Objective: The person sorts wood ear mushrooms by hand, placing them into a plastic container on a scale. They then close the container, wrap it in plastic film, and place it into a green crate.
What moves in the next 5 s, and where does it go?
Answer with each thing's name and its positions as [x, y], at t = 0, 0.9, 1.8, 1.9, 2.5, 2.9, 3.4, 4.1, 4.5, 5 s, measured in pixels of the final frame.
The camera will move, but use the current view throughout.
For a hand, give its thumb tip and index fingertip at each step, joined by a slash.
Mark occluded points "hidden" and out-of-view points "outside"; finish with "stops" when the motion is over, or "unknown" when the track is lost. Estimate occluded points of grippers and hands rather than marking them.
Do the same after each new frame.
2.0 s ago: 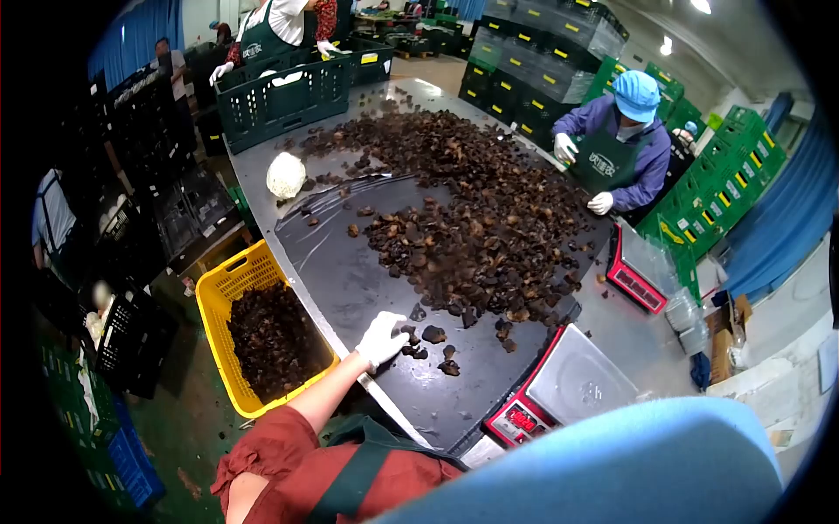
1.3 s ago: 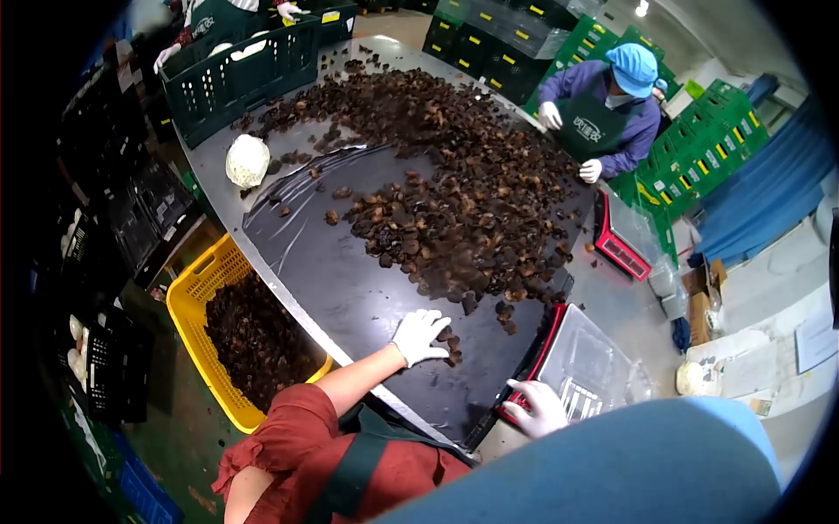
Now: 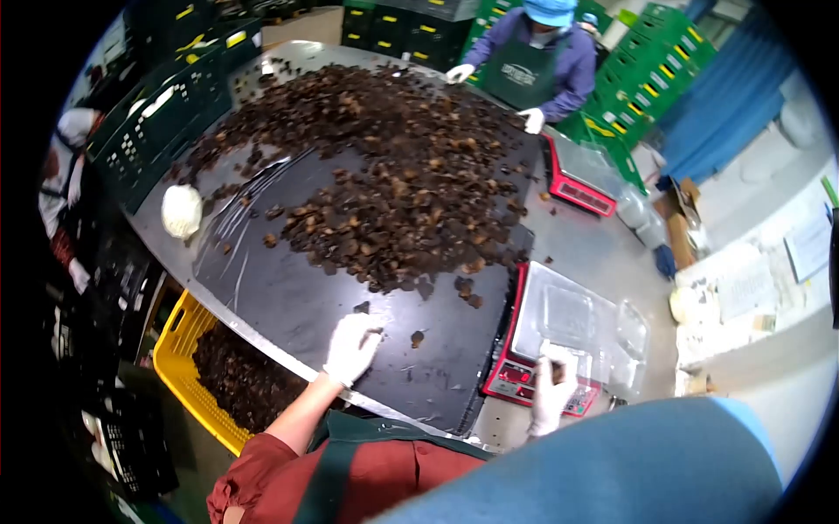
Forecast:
small handful of wood ear mushrooms: hidden hidden [475, 352] [542, 357] [574, 361] stops
left hand: [378, 340]/[377, 330] [361, 312]/[360, 305] [425, 368]/[435, 339] [410, 358]/[414, 326] [390, 334]/[386, 329] [238, 342]/[239, 348] [356, 348]/[362, 329] [364, 346]/[353, 325] [237, 347]/[219, 343] [282, 330]/[261, 306]
right hand: [536, 362]/[540, 356] [447, 297]/[446, 287] [481, 358]/[478, 342] [540, 366]/[552, 348] [436, 330]/[453, 305] [402, 348]/[392, 345] [602, 357]/[611, 348] [532, 354]/[543, 335] [523, 366]/[526, 349] [405, 239]/[427, 219]

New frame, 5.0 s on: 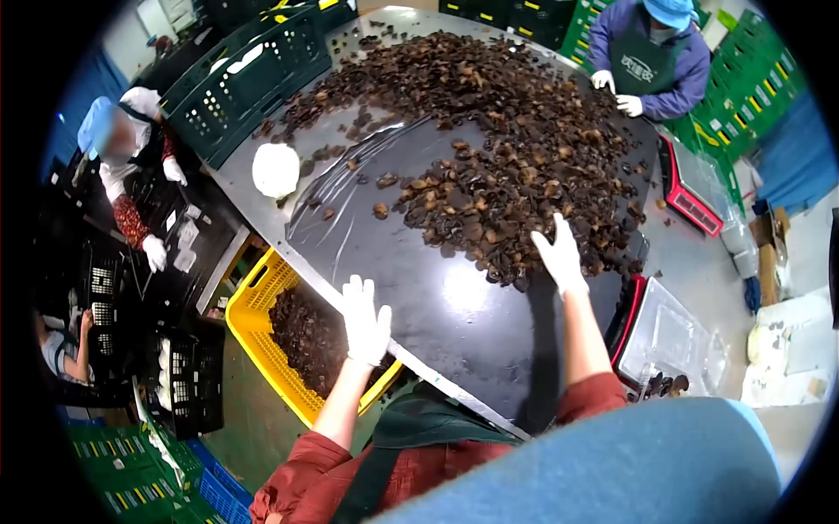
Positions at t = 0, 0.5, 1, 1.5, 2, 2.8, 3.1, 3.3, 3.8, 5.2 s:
left hand: [386, 311]/[367, 283] [499, 307]/[504, 273] [423, 322]/[418, 286] [469, 325]/[476, 300] [427, 324]/[433, 308] [435, 335]/[437, 315] [472, 307]/[474, 291] [460, 302]/[458, 296] [326, 292]/[319, 276] [480, 338]/[487, 322]
right hand: [536, 233]/[559, 214] [525, 295]/[550, 271] [517, 370]/[552, 338] [524, 333]/[537, 311] [494, 341]/[494, 329] [489, 292]/[489, 276] [491, 296]/[493, 286] [539, 294]/[540, 290] [485, 294]/[488, 289] [533, 359]/[537, 339]

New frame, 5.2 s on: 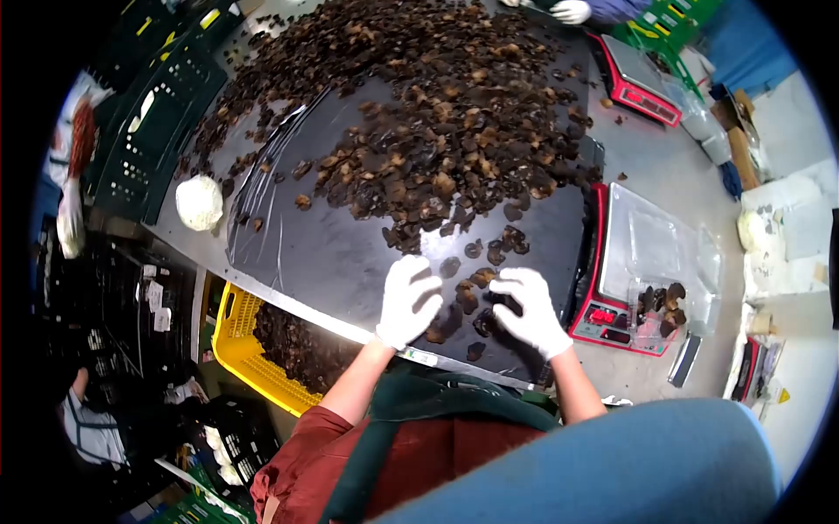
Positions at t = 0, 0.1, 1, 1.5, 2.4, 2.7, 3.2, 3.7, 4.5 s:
clump of wood ear mushrooms: hidden hidden hidden hidden [424, 284] [296, 337] hidden hidden hidden
large handful of wood ear mushrooms: [468, 301] [468, 301] [468, 301] [468, 301] [468, 301] [468, 301] [468, 301] [450, 319] [508, 295]
left hand: [436, 300]/[437, 282] [420, 264]/[416, 243] [432, 327]/[423, 294] [471, 288]/[477, 269] [427, 294]/[421, 260] [292, 346]/[283, 317] [362, 310]/[345, 278] [445, 359]/[443, 305] [443, 262]/[455, 270]
right hand: [498, 308]/[496, 286] [506, 274]/[512, 248] [483, 295]/[475, 272] [521, 269]/[515, 259] [427, 292]/[422, 275] [353, 377]/[328, 334] [454, 272]/[446, 265] [460, 365]/[460, 301] [529, 284]/[521, 273]

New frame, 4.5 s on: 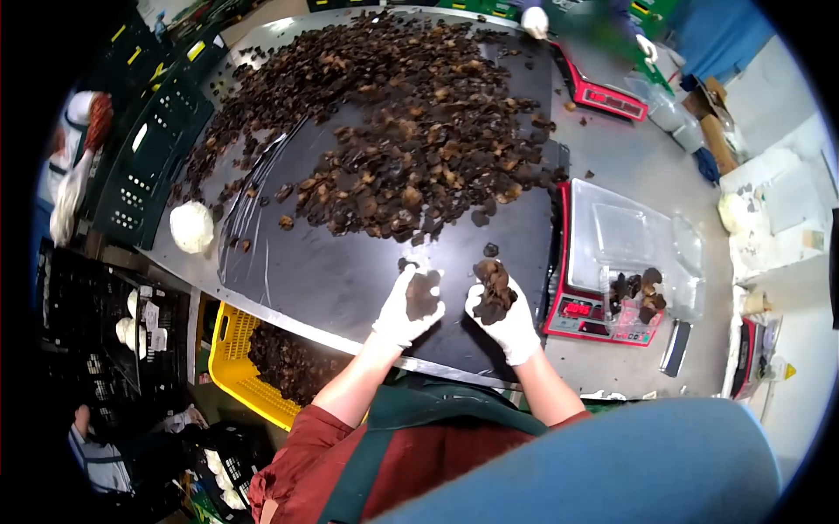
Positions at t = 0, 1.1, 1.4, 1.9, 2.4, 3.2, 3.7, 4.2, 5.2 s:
large handful of wood ear mushrooms: [472, 291] [646, 285] [629, 277] stops
left hand: [410, 266]/[421, 272] [644, 247]/[651, 244] [544, 225]/[545, 213] [453, 287]/[456, 284] [414, 277]/[405, 259] [322, 314]/[317, 297] [251, 364]/[257, 361] [416, 311]/[414, 286] [332, 230]/[342, 206]
right hand: [494, 281]/[486, 271] [689, 290]/[681, 272] [695, 312]/[692, 297] [538, 312]/[536, 301] [619, 254]/[632, 254] [483, 317]/[482, 297] [616, 251]/[625, 249] [579, 258]/[578, 248] [372, 225]/[375, 185]

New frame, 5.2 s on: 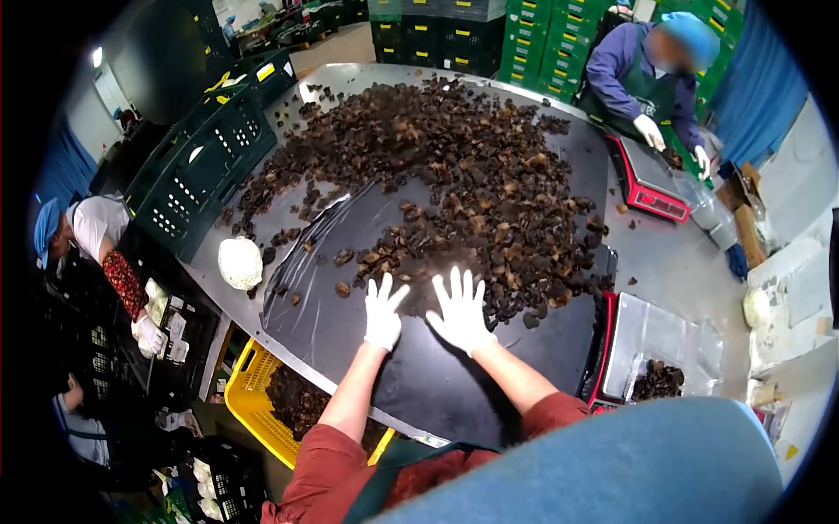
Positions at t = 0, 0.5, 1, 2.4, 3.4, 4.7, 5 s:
handful of wood ear mushrooms: hidden hidden [487, 386] [468, 396] [478, 405] [619, 415] [666, 386]
left hand: [390, 309]/[404, 288] [403, 359]/[416, 337] [400, 390]/[414, 382] [345, 421]/[349, 408] [392, 338]/[388, 329] [551, 382]/[557, 370] [664, 382]/[671, 371]
right hand: [432, 314]/[441, 277] [473, 344]/[476, 321] [492, 435]/[485, 427] [425, 342]/[425, 333] [479, 388]/[488, 366] [643, 401]/[629, 391] [685, 380]/[693, 368]

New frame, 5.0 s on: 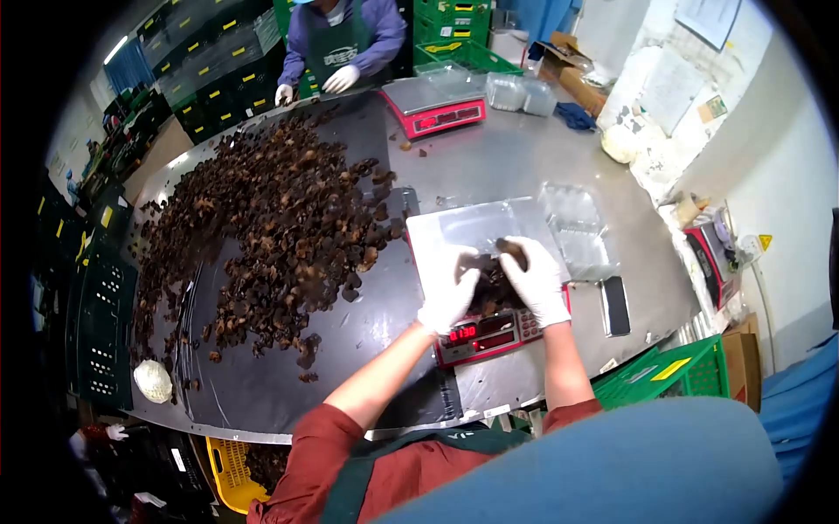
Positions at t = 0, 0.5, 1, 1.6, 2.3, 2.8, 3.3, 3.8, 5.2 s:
clear plastic clamshell container: [489, 254] [493, 258] [495, 257] [495, 257] [489, 256] [496, 272] [490, 296] [463, 377] [617, 450]
handful of wood ear mushrooms: [492, 275] [497, 279] [501, 280] [491, 282] [491, 282] [495, 282] [490, 297] [463, 377] [615, 449]
left hand: [475, 273]/[476, 258] [452, 271]/[444, 240] [497, 305]/[489, 255] [331, 330]/[330, 318] [389, 338]/[381, 315] [437, 300]/[451, 302] [454, 330]/[451, 317] [423, 362]/[430, 334] [494, 383]/[500, 371]
right hand: [507, 256]/[511, 239] [547, 248]/[547, 238] [518, 260]/[520, 252] [363, 353]/[362, 344] [517, 209]/[528, 198] [552, 259]/[545, 246] [537, 319]/[536, 311] [521, 359]/[521, 356] [645, 469]/[628, 477]

